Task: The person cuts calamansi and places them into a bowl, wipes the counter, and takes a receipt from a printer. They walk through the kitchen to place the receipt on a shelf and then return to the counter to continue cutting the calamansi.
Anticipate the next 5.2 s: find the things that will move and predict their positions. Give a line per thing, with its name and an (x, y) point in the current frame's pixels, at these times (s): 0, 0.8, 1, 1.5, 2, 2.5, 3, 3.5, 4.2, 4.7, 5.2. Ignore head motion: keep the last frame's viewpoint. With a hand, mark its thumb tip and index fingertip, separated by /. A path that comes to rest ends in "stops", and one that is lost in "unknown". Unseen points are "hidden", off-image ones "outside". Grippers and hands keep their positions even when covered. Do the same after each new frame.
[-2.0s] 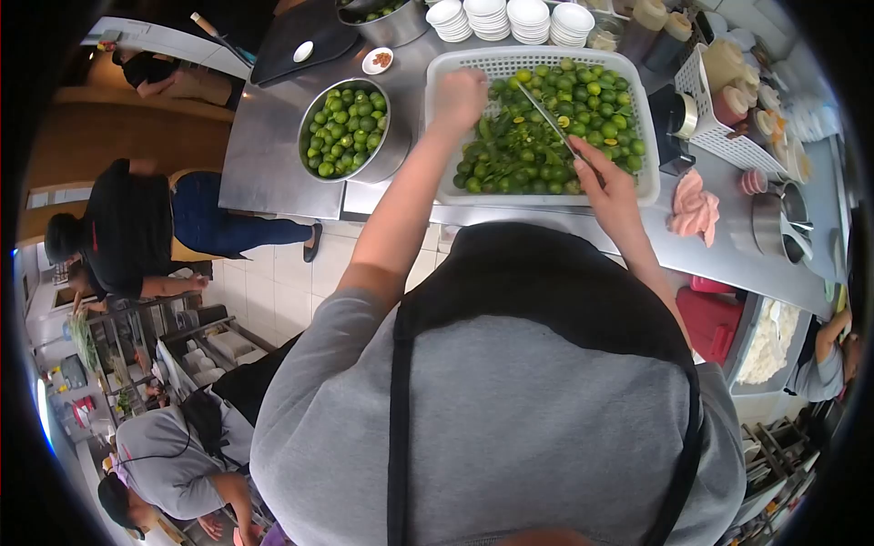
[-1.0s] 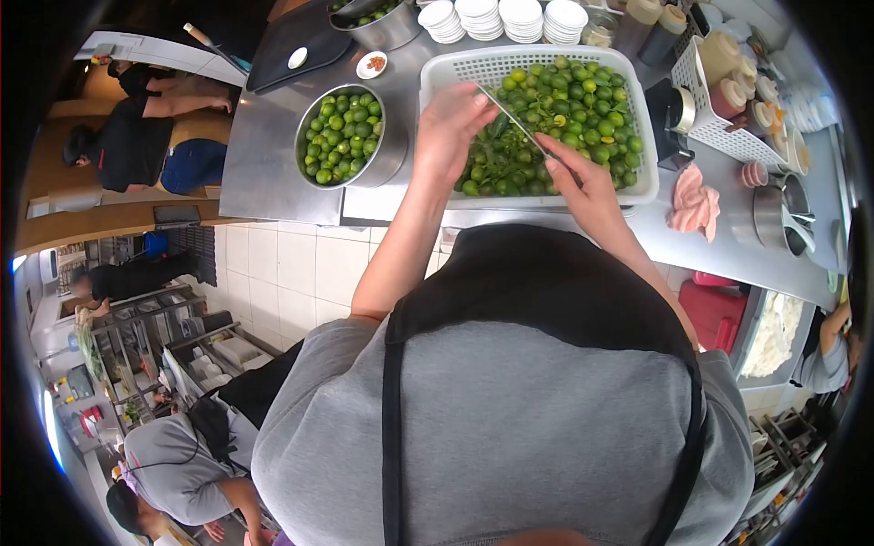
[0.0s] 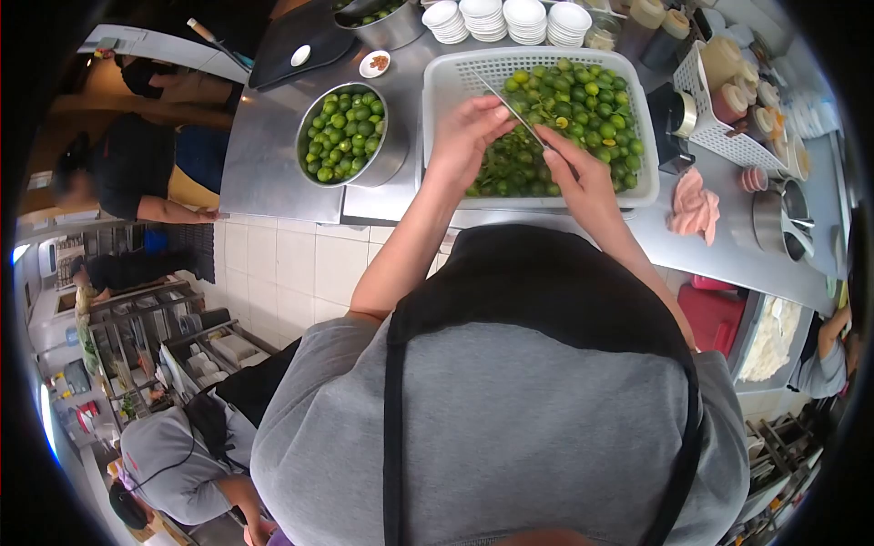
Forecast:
kitchen knife: (516, 115) (539, 138) (509, 142) stops
pink cloth: (694, 207) (694, 207) (694, 207) (693, 200) (686, 94) (739, 184) (687, 202) (672, 201) hidden hidden hidden
white paper receipt: hidden hidden hidden hidden hidden hidden hidden hidden (476, 39) (473, 95) hidden
white paper receipt: hidden hidden hidden hidden hidden hidden hidden hidden outside (352, 83) (396, 104)
white paper receipt: hidden hidden hidden hidden hidden hidden hidden hidden outside (383, 26) (367, 62)
small green calamansi: (503, 111) (325, 112) hidden hidden hidden hidden hidden hidden hidden hidden hidden
left hand: (504, 108)/(502, 96) (336, 102)/(321, 90) (372, 63)/(357, 47) (566, 99)/(569, 50) (667, 118)/(678, 94) (580, 5)/outside unknown
right hand: (550, 151)/(543, 128) (578, 167)/(570, 132) (570, 144)/(566, 110) (687, 202)/(694, 194) (667, 98)/(687, 75) (749, 165)/(740, 157) (699, 176)/(701, 176) (675, 187)/(686, 183) (503, 29)/outside (496, 76)/(466, 67) unknown

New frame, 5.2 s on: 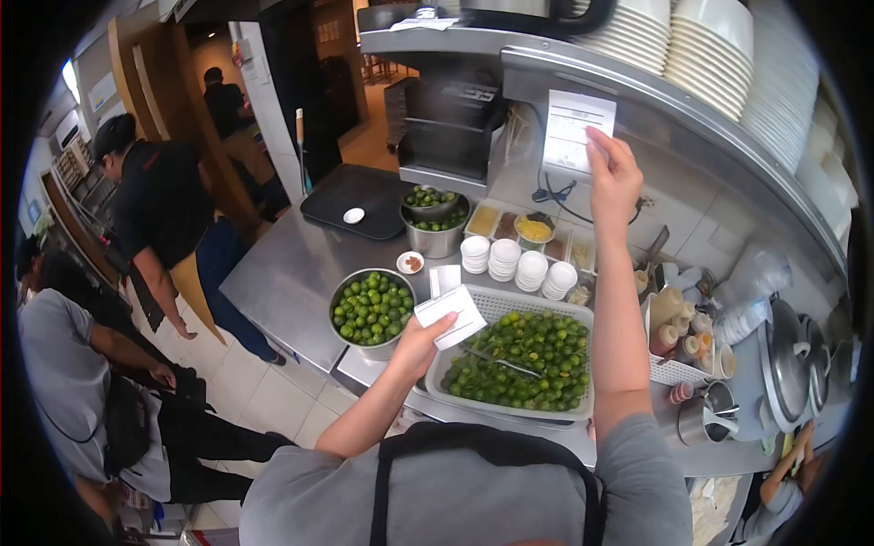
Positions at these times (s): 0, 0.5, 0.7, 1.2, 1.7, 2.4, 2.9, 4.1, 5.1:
white paper receipt: (578, 132) (591, 106) stops
white paper receipt: (451, 317) (470, 303) (512, 330) (524, 323) outside hidden hidden hidden hidden
white paper receipt: (445, 281) (451, 264) (496, 298) (524, 406) outside hidden hidden hidden (385, 507)
left hand: (452, 312)/(455, 299) (470, 297)/(474, 284) (509, 345)/(514, 330) (517, 320)/(522, 311) outside unknown
right hand: (594, 141)/(592, 127) (566, 259)/(573, 241) (513, 340)/(537, 299) (533, 412)/(553, 390) outside unknown

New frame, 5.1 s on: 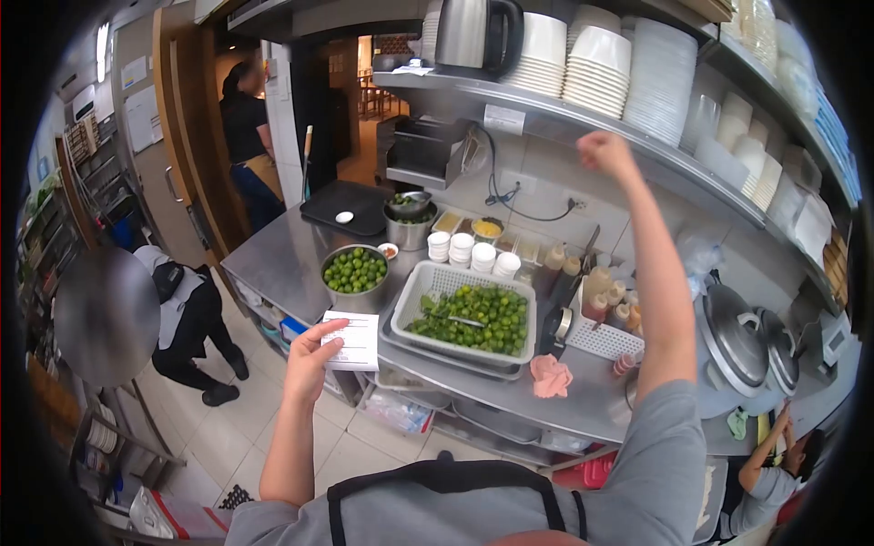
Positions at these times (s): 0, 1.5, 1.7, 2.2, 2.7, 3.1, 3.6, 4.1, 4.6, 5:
white paper receipt: (351, 341) (394, 204) (397, 174) hidden hidden hidden (447, 285) (367, 280) (278, 302) hidden
white paper tub: (595, 23) (532, 15) (545, 21) (434, 176) (412, 206) (445, 261) (437, 286) (442, 305) (424, 277) hidden
white paper tub: hidden hidden hidden (557, 25) (590, 25) (508, 45) (480, 244) (426, 283) (444, 253) (256, 360)
left hand: (341, 338)/(344, 318) (385, 201)/(391, 186) (385, 165)/(393, 157) (399, 170)/(415, 168) (388, 201)/(398, 199) (445, 270)/(443, 270) (444, 300)/(446, 293) (362, 288)/(366, 278) (264, 305)/(269, 292) (196, 351)/(200, 352)
right hand: (581, 139)/(579, 142) outside (580, 15)/(584, 11) (533, 67)/(533, 52) (601, 14)/(605, 9) (547, 39)/(550, 31) (511, 232)/(503, 234) (448, 247)/(454, 254) (449, 238)/(445, 237) (241, 328)/(240, 327)

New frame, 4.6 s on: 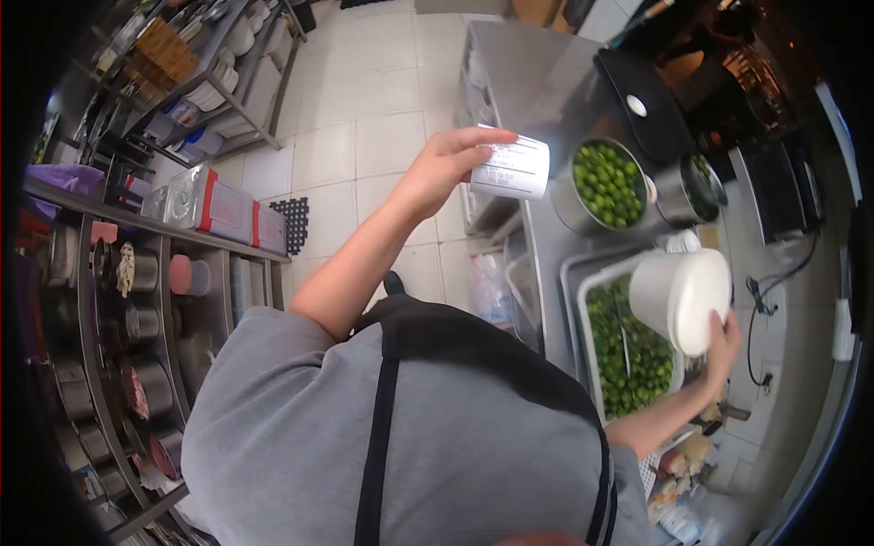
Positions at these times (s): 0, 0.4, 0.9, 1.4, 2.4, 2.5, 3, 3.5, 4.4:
white paper receipt: (511, 165) hidden hidden hidden (195, 3) outside outside hidden hidden
white paper tub: (694, 300) (409, 154) (360, 81) (238, 63) (208, 27) stops
left hand: (488, 150)/(510, 138) (344, 109)/(352, 109) (321, 52)/(322, 57) (215, 45)/(213, 50) (197, 3)/(194, 2) outside outside (192, 4)/(189, 5) outside
right hand: (715, 310)/(713, 300) (430, 123)/(431, 118) (368, 37)/(375, 40) (291, 6)/(294, 5) outside outside outside unknown

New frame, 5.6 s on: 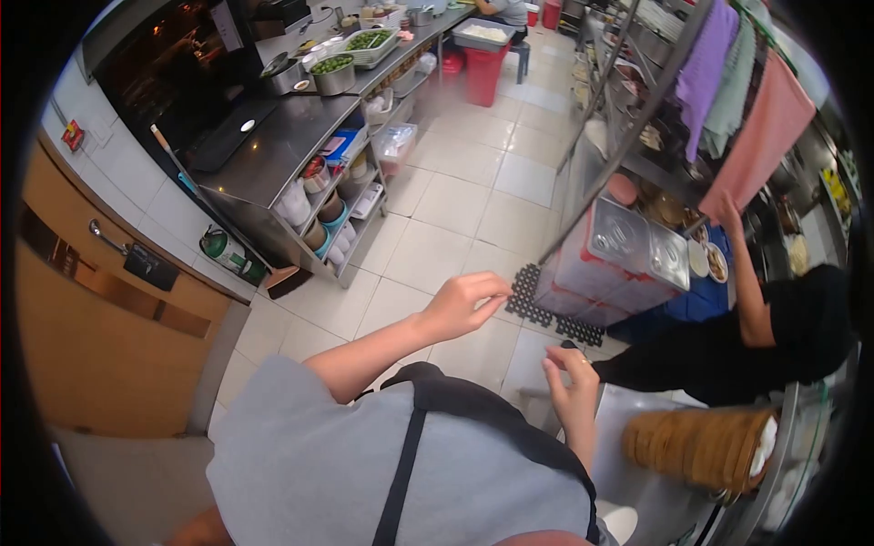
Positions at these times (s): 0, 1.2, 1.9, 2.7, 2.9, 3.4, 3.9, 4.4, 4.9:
kitchen knife: hidden hidden (375, 39) (375, 39) (368, 43) (369, 28) (369, 18) stops
left hand: (501, 296)/(507, 293) (470, 75)/(474, 73) (457, 21)/(453, 23) (371, 30)/(369, 33) (357, 41)/(354, 44) (350, 54)/(348, 58) (359, 25)/(353, 27) (362, 19)/(359, 20) (370, 22)/(365, 22)
right hand: (552, 359)/(556, 348) (495, 142)/(496, 144) (537, 144)/(541, 148) (386, 32)/(383, 30) (373, 40)/(371, 39) (379, 24)/(377, 26) stops

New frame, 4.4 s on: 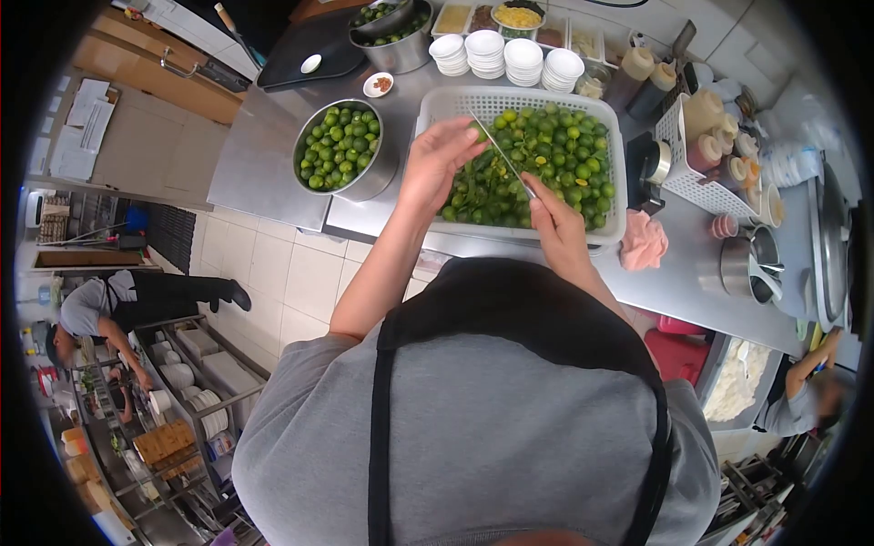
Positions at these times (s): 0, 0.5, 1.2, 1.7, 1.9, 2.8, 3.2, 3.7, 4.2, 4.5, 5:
kitchen knife: (505, 157) (533, 145) (496, 155) (530, 155) (534, 155) (506, 160) (523, 152) (509, 152) (511, 164) (517, 163) (516, 154)
handful of green calamansi: (479, 134) (505, 152) (470, 137) hidden hidden (476, 134) (526, 188) (496, 143) (358, 123) hidden hidden
left hand: (470, 128)/(473, 118) (500, 157)/(500, 139) (456, 131)/(462, 122) (447, 187)/(456, 183) (451, 198)/(459, 193) (474, 137)/(471, 123) (524, 195)/(525, 176) (493, 148)/(490, 134) (365, 125)/(355, 113) (457, 180)/(456, 173) (465, 134)/(468, 120)
right hand: (533, 199)/(528, 176) (552, 183)/(548, 162) (527, 189)/(521, 169) (548, 193)/(545, 175) (552, 194)/(547, 175) (534, 199)/(527, 178) (540, 188)/(535, 170) (533, 188)/(530, 169) (539, 200)/(536, 182) (543, 199)/(542, 181) (540, 195)/(536, 173)

